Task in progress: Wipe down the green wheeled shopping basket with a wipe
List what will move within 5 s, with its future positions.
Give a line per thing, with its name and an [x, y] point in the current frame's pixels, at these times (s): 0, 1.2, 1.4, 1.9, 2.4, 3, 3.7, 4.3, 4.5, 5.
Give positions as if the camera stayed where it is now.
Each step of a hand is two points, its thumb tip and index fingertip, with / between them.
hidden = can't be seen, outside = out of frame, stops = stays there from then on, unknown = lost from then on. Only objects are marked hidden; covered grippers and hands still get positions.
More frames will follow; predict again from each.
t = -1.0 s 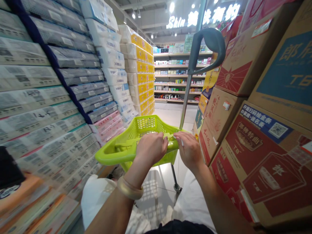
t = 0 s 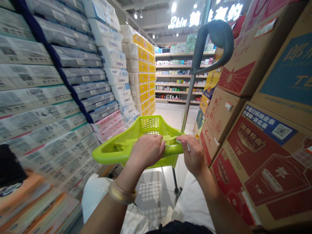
white wipe: [183, 142] [178, 149] [177, 164] [176, 157] [176, 159] [171, 162] [176, 174] [175, 167] [175, 166] [165, 160]
left hand: [165, 141]/[160, 145] [147, 145]/[151, 144] [148, 145]/[151, 144] [150, 145]/[153, 145] [153, 147]/[154, 146] [141, 141]/[144, 145] [171, 147]/[176, 140] [166, 149]/[169, 144] [167, 151]/[170, 140] [162, 153]/[165, 144]
right hand: [184, 141]/[177, 140] [179, 148]/[170, 150] [174, 157]/[165, 159] [171, 151]/[164, 151] [170, 154]/[164, 154] [180, 167]/[169, 165] [177, 174]/[170, 165] [174, 168]/[166, 162] [176, 162]/[168, 156] [162, 161]/[155, 155]

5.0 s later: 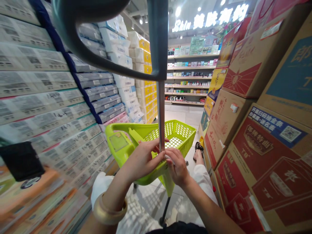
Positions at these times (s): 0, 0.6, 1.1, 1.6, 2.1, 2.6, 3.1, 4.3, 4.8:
green wheeled shopping basket: [158, 141] [160, 142] [163, 141] [162, 141] [161, 142] [159, 144] [159, 144] [159, 148] [158, 149]
white wipe: [170, 160] [166, 157] [166, 155] [160, 159] [161, 156] [165, 155] [157, 159] [158, 153] [153, 164]
left hand: [167, 153]/[170, 144] [162, 159]/[159, 156] [162, 159]/[159, 157] [157, 156]/[156, 157] [155, 155]/[152, 156] [154, 156]/[152, 158] [151, 154]/[149, 157] [145, 156]/[143, 161] [144, 157]/[142, 161]
right hand: [167, 160]/[160, 155] [159, 174]/[173, 143] [158, 165]/[155, 168] [152, 170]/[156, 144] [161, 157]/[154, 151] [164, 155]/[158, 150] [158, 156]/[151, 154] [154, 152]/[154, 160] [155, 164]/[148, 156]

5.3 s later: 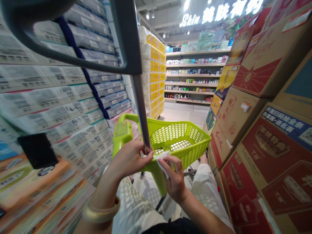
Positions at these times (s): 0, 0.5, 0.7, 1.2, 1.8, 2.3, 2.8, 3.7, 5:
white wipe: [164, 162] [170, 163] [169, 162] [183, 157] [172, 150] [173, 153] [172, 155] stops
left hand: [152, 152]/[151, 157] [152, 152]/[149, 158] [152, 152]/[149, 159] [151, 152]/[148, 157] [169, 152]/[178, 139] [167, 159]/[166, 159] [166, 160]/[165, 160] [165, 160]/[164, 161] [164, 162]/[163, 162]
right hand: [167, 167]/[162, 158] [171, 168]/[166, 160] [170, 167]/[165, 159] [183, 158]/[178, 151] [171, 155]/[165, 150] [174, 153]/[168, 148] [173, 155]/[167, 150] [169, 154]/[165, 148] [171, 151]/[168, 155]

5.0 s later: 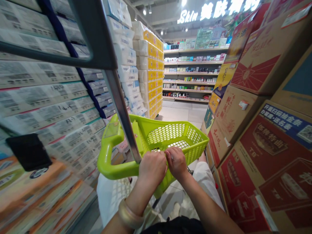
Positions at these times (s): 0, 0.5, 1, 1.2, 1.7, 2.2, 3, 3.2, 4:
white wipe: [169, 155] [172, 152] [175, 151] [169, 154] [170, 154] [176, 153] [176, 153] [182, 152] [186, 152]
left hand: [162, 161]/[161, 161] [163, 161]/[161, 161] [162, 162]/[161, 162] [161, 162]/[160, 162] [160, 163]/[157, 165] [156, 162]/[151, 165] [172, 163]/[167, 158] [170, 163]/[166, 160] [168, 163]/[165, 162]
right hand: [169, 151]/[166, 154] [172, 151]/[167, 152] [174, 151]/[169, 150] [170, 153]/[166, 152] [171, 154]/[167, 153] [176, 152]/[171, 152] [178, 152]/[174, 152] [181, 151]/[176, 151] [184, 152]/[179, 151]

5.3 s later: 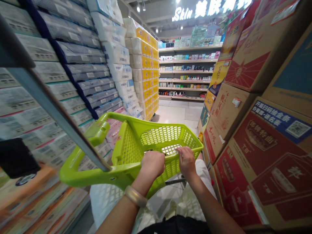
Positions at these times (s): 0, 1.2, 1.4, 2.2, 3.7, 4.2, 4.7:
white wipe: [179, 151] [190, 148] [183, 153] [187, 150] [192, 148] [192, 149] [190, 152]
right hand: [178, 151]/[174, 151] [189, 147]/[184, 148] [184, 150]/[180, 150] [188, 149]/[184, 149] [191, 148]/[186, 148] [191, 149]/[185, 149] [190, 151]/[184, 150]

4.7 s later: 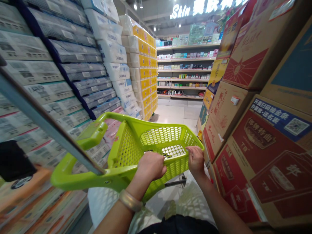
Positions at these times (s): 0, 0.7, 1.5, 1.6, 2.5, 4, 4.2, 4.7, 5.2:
green wheeled shopping basket: [151, 151] [152, 149] [157, 144] [159, 142] [163, 140] stops
white wipe: [189, 151] [184, 157] [194, 158] [193, 159] [183, 163] [170, 173] [184, 166] [180, 167] [173, 172]
left hand: [164, 166]/[159, 165] [165, 162]/[156, 163] [155, 143]/[150, 147] [153, 141]/[151, 142] [164, 156]/[168, 154] [158, 159]/[165, 157] stops
right hand: [188, 150]/[183, 150] [185, 156]/[180, 154] [195, 157]/[191, 157] [193, 159]/[189, 158] [181, 166]/[175, 163] [171, 172]/[166, 169] [179, 167]/[174, 163] [179, 169]/[174, 163] [175, 173]/[169, 167]

